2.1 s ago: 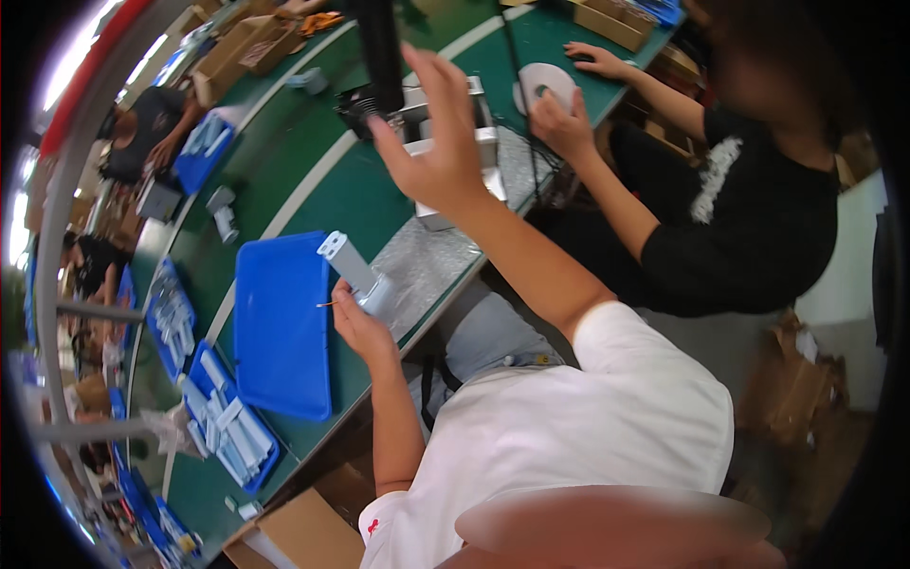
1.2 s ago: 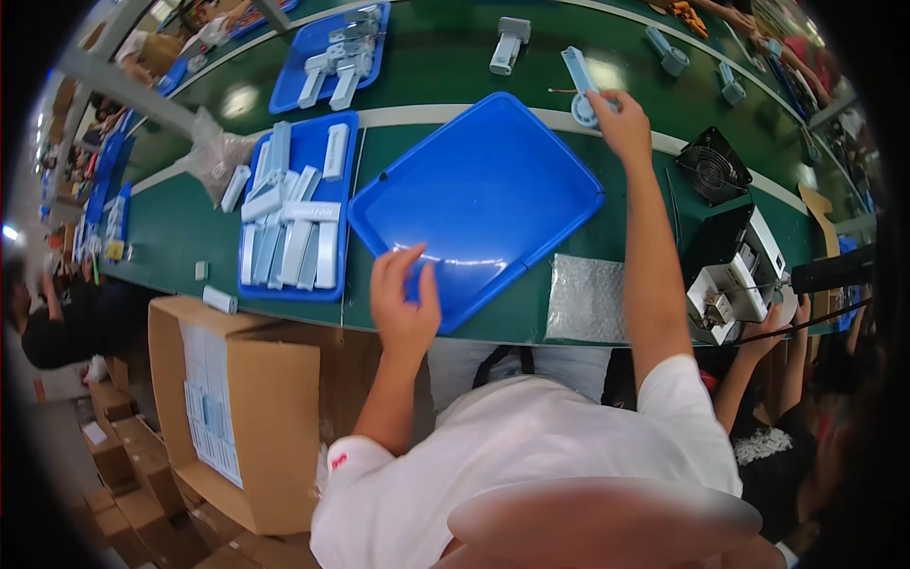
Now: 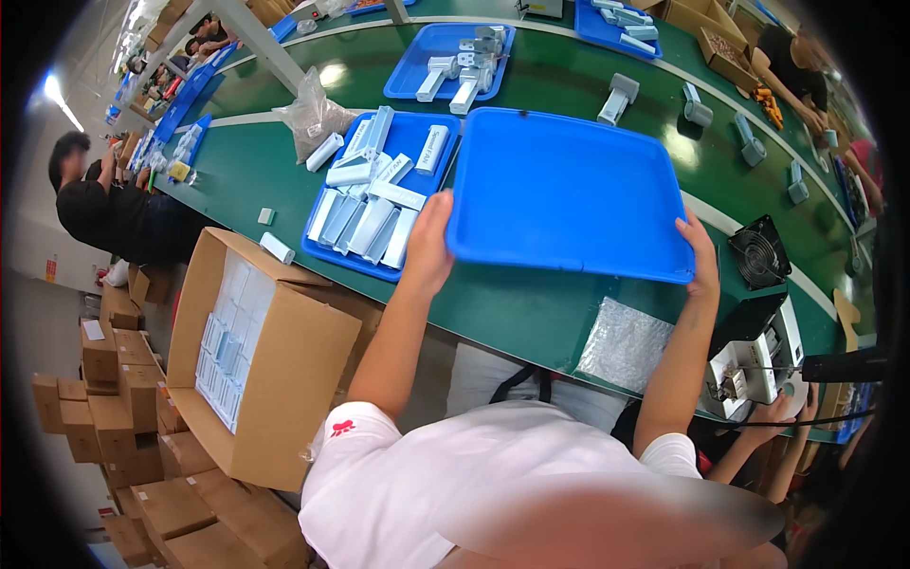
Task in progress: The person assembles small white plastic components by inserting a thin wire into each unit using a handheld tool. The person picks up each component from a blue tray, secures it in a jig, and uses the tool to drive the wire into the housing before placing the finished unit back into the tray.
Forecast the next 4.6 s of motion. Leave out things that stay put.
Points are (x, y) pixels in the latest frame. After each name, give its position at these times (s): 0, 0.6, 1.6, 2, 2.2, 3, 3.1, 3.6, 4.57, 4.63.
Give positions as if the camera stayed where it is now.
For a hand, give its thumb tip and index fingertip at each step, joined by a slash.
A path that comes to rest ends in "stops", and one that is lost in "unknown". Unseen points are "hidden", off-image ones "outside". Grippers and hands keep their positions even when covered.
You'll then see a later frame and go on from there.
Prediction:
blue plastic tray: (569, 195) (483, 16) hidden hidden hidden hidden hidden hidden hidden hidden
blue plastic tray: (449, 63) (449, 63) (464, 63) (508, 91) (533, 139) (583, 238) (586, 236) (574, 257) (583, 263) (583, 263)
light blue fan housing: (489, 34) (489, 34) (489, 34) (489, 34) (489, 34) (489, 34) (489, 34) (489, 34) (512, 217) (527, 211)
left hand: (446, 200)/(462, 194) (493, 266)/(496, 253) (497, 265)/(500, 258) (497, 239)/(490, 216) (504, 227)/(495, 207) (502, 187)/(500, 187) (503, 181)/(502, 180) (565, 141)/(564, 142) (496, 276)/(465, 245) (516, 281)/(481, 242)
right hand: (684, 214)/(670, 198) (534, 19)/(533, 24) (513, 95)/(522, 92) (573, 125)/(572, 121) (602, 178)/(599, 173) (609, 335)/(612, 330) (685, 275)/(697, 264) (620, 357)/(628, 333) (511, 276)/(539, 234) (517, 277)/(553, 234)

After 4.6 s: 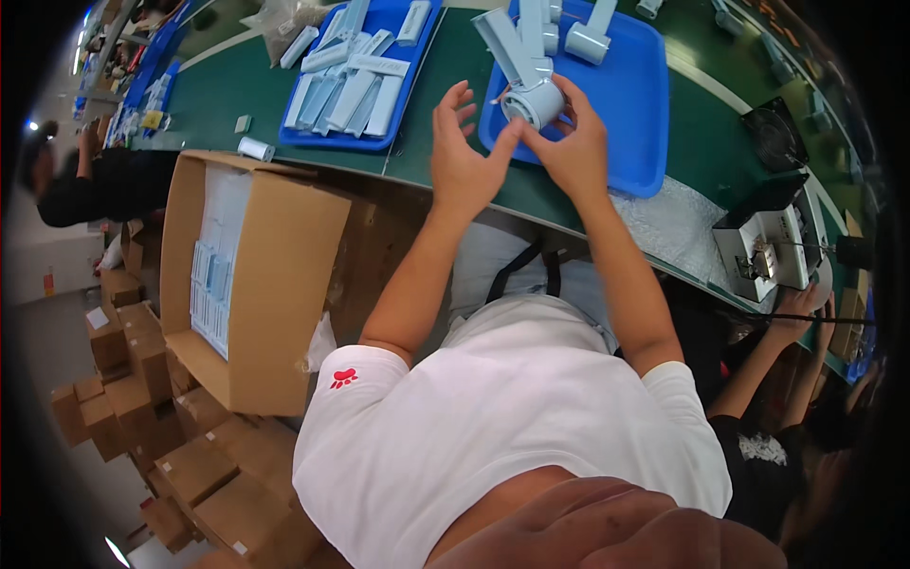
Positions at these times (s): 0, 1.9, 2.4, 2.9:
light blue fan housing: (520, 77) (715, 224) (717, 232) (719, 240)
black electric screwdriver: (853, 252) hidden hidden (808, 240)
left hand: (515, 124)/(471, 87) (688, 213)/(694, 216) (687, 219)/(695, 223) (685, 230)/(695, 227)

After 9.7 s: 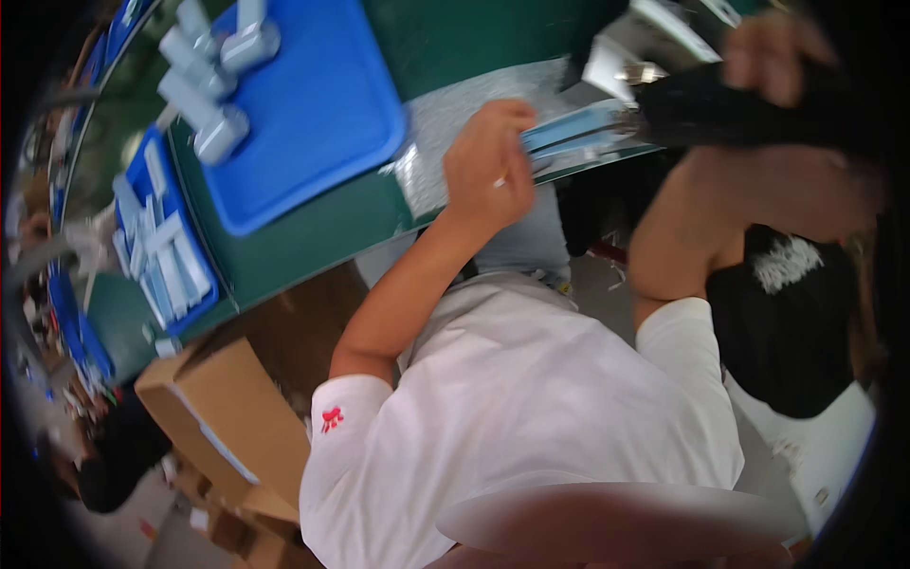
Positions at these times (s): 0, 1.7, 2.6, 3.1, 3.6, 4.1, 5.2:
light blue fan housing: (566, 137) (552, 124) (485, 106) (384, 142) (410, 113) outside hidden
black electric screwdriver: (732, 108) (718, 66) hidden hidden hidden hidden hidden
left hand: (509, 126)/(527, 123) (504, 131)/(513, 125) (453, 118)/(461, 100) (361, 161)/(376, 112) (389, 141)/(405, 84) (261, 117)/(259, 82) (281, 148)/(276, 129)

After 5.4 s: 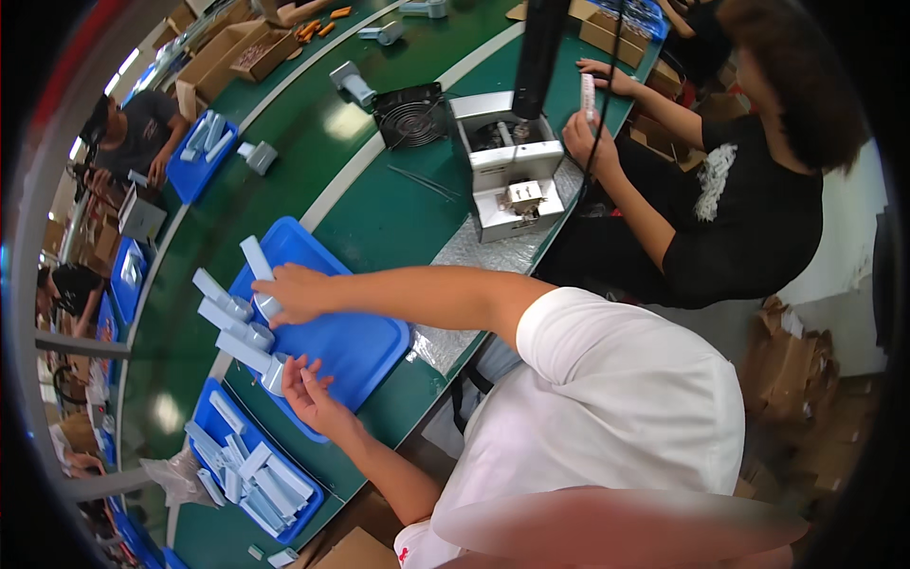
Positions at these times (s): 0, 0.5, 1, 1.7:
light blue fan housing: (262, 280) (387, 287) (426, 276) (434, 282)
left hand: (302, 370)/(289, 358) (389, 322)/(370, 304) (404, 301)/(406, 290) (413, 302)/(410, 289)
right hand: (275, 330)/(254, 290) (411, 352)/(377, 316) (449, 333)/(431, 260) (482, 283)/(470, 248)

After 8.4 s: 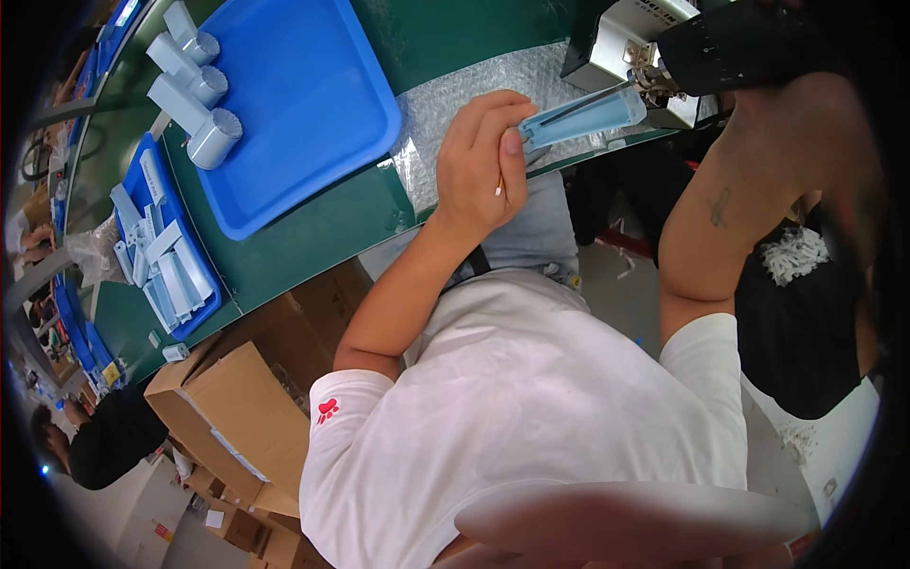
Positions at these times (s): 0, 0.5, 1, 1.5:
light blue fan housing: (572, 122) (571, 121) (555, 117) (412, 65)
left hand: (509, 124)/(527, 111) (507, 122)/(525, 110) (506, 125)/(521, 114) (356, 89)/(401, 60)

